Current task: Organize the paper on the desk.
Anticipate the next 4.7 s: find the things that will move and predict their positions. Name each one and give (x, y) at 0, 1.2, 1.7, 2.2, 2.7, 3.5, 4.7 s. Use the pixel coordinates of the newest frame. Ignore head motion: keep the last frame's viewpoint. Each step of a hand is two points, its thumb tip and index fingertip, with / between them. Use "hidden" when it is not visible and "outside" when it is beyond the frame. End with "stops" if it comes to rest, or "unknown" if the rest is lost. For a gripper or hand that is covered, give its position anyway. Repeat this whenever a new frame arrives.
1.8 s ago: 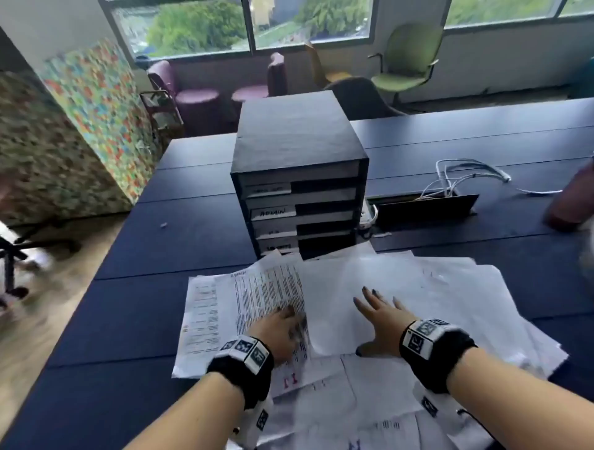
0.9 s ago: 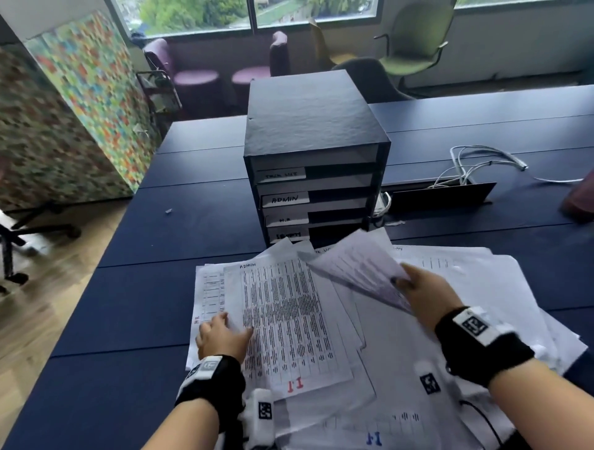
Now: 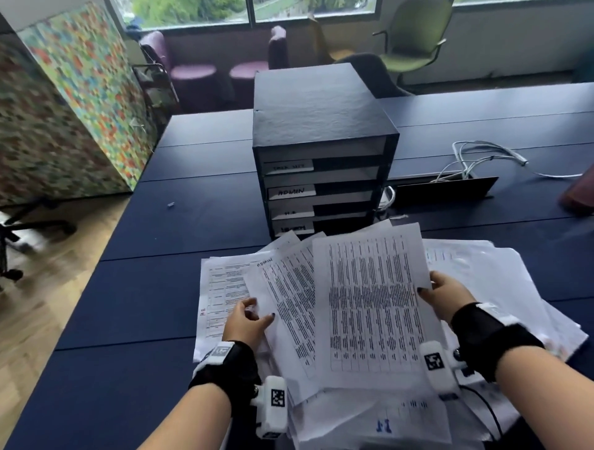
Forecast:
printed table sheet without heading: (374, 306) (378, 326) (420, 307) (403, 301) (398, 320) (401, 323) (420, 327)
ADMIN sheets with red IT mark: (290, 315) (290, 295) (278, 245) (336, 274) hidden hidden hidden
sheets with wide printed table: (223, 288) (223, 288) (223, 288) (223, 288) (223, 288) (284, 294) (378, 348)
left hand: (274, 314)/(255, 300) (247, 301)/(253, 297) (216, 247)/(215, 234) (330, 287)/(327, 273) (344, 300)/(346, 308) (216, 323)/(212, 333) (333, 297)/(333, 306)
right hand: (418, 291)/(412, 281) (421, 303)/(416, 296) (450, 295)/(437, 285) (442, 279)/(435, 274) (426, 300)/(423, 290) (438, 301)/(440, 296) (456, 306)/(452, 296)

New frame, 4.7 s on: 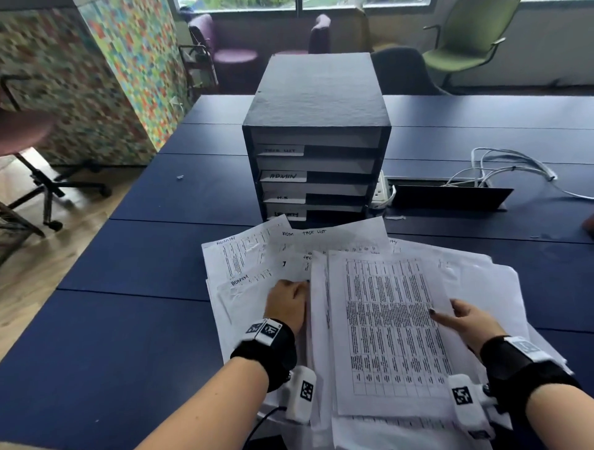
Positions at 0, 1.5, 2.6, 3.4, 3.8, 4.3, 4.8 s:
printed table sheet without heading: (390, 329) (391, 325) (429, 306) (360, 303) (350, 312) (373, 315) (371, 320)
ADMIN sheets with red handwritten words: (243, 252) (260, 251) (286, 276) (288, 287) (285, 293) hidden hidden
printed sheets with thin ADMIN heading: (243, 292) (243, 292) (243, 292) (243, 292) (243, 292) (243, 292) (232, 255)
left hand: (304, 284)/(305, 293) (224, 228)/(225, 236) (205, 193)/(209, 194) (277, 242)/(283, 242) (286, 247)/(295, 245) (212, 286)/(207, 279) (224, 267)/(220, 260)
right hand: (430, 314)/(429, 304) (429, 318)/(428, 309) (480, 308)/(464, 289) (407, 301)/(390, 284) (387, 301)/(381, 295) (409, 297)/(407, 295) (400, 298)/(408, 302)

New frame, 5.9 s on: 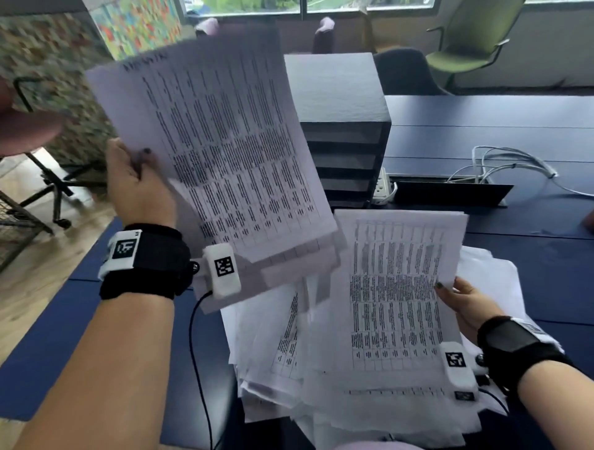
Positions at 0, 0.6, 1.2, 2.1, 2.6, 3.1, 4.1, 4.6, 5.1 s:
printed table sheet without heading: (399, 299) (418, 294) (386, 285) (371, 304) (371, 304) (387, 295) hidden hidden hidden
printed sheets with thin ADMIN heading: (223, 158) (249, 216) (312, 255) hidden hidden hidden hidden hidden hidden
table sheet with bold ADMIN heading: hidden hidden (233, 292) (230, 277) (240, 224) (290, 209) (366, 319) (401, 318) (416, 323)
left hand: (146, 155)/(149, 149) (190, 212)/(192, 211) (307, 268)/(315, 261) (218, 274)/(221, 278) (196, 191)/(200, 198) (212, 144)/(214, 151) (303, 263)/(311, 259) (294, 287)/(296, 280) (331, 302)/(317, 299)
right hand: (430, 284)/(426, 274) (445, 272)/(440, 256) (427, 286)/(417, 267) (409, 309)/(406, 299) (415, 307)/(410, 292) (407, 289)/(412, 281) (406, 307)/(406, 290) (446, 313)/(441, 296) (460, 317)/(457, 300)

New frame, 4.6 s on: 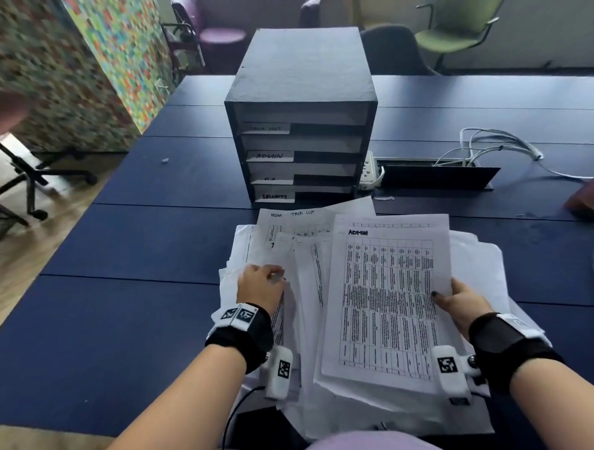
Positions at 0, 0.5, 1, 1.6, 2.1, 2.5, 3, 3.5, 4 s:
table sheet with bold ADMIN heading: (388, 304) (403, 308) (410, 298) (405, 303) (405, 300) (400, 307) (398, 312) (429, 299) (417, 293)
printed sheets with blue IT mark: hidden hidden hidden (312, 286) (319, 269) (318, 217) (393, 250) (335, 294) (310, 302)
left hand: (280, 277)/(282, 268) (318, 290)/(303, 288) (294, 272)/(298, 263) (296, 281)/(288, 270) (303, 256)/(305, 258) (272, 192)/(280, 192) (286, 215)/(295, 210) (264, 284)/(254, 272) (227, 274)/(232, 259)
right hand: (432, 297)/(428, 281) (446, 301)/(443, 284) (449, 296)/(445, 282) (440, 291)/(439, 282) (435, 290)/(441, 282) (441, 303)/(438, 285) (433, 293)/(438, 284) (442, 300)/(440, 287) (444, 294)/(446, 280)

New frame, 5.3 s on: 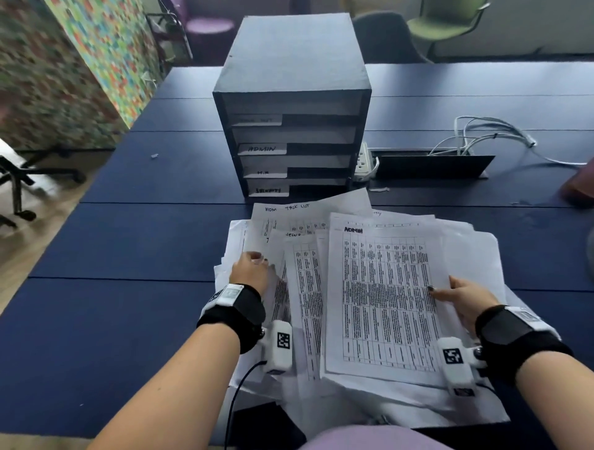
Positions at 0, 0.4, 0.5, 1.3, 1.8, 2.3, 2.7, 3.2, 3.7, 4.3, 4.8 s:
table sheet with bold ADMIN heading: (387, 302) (387, 300) (388, 300) (385, 298) (386, 297) (388, 301) (405, 255) (409, 258) (410, 282) (376, 279) (359, 298)
printed sheets with small ADMIN heading: (232, 278) (232, 278) (232, 278) (258, 299) (256, 254) (348, 217) (356, 300) (335, 293) (277, 289) (291, 281) (291, 270)
sheet headed TASK LIST: (316, 212) (316, 212) (316, 212) (316, 212) (325, 200) hidden hidden hidden (321, 219) hidden hidden
left hand: (264, 261)/(261, 256) (294, 276)/(313, 266) (300, 281)/(316, 274) (282, 274)/(258, 266) (238, 219)/(233, 229) (322, 258)/(322, 245) (300, 300)/(299, 303) (251, 276)/(267, 267) (209, 266)/(223, 238) (266, 262)/(274, 228) (299, 253)/(297, 250)
right hand: (428, 293)/(423, 281) (428, 293)/(424, 279) (428, 293)/(424, 278) (425, 291)/(424, 280) (420, 284)/(424, 279) (426, 291)/(426, 280) (429, 301)/(425, 283) (429, 295)/(426, 280) (453, 274)/(451, 262) (425, 273)/(411, 252) (399, 286)/(393, 268)

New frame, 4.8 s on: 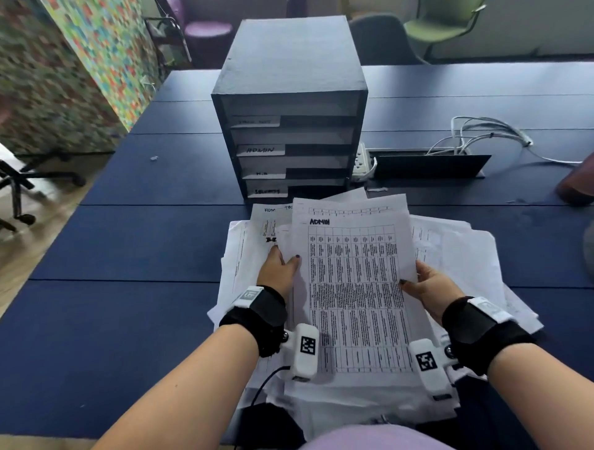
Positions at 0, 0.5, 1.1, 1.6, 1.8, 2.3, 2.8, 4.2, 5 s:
table sheet with bold ADMIN heading: (357, 297) (369, 299) (381, 303) (384, 308) (381, 310) (381, 310) (384, 308) (381, 308) (387, 306)
printed sheets with faint ADMIN heading: (267, 215) (267, 215) (267, 215) (267, 215) (267, 215) (267, 215) (267, 215) (265, 211) (226, 140)
left hand: (298, 253)/(296, 250) (306, 257)/(313, 243) (302, 264)/(304, 252) (294, 267)/(298, 263) (290, 271)/(258, 255) (299, 268)/(296, 251) (298, 272)/(278, 258) (238, 250)/(244, 250) (151, 146)/(160, 141)
right hand: (397, 285)/(391, 266) (414, 277)/(403, 261) (416, 279)/(416, 269) (425, 296)/(422, 277) (424, 296)/(421, 277) (424, 295)/(420, 275) (423, 294)/(420, 275) (424, 294)/(422, 275) (432, 288)/(427, 271)

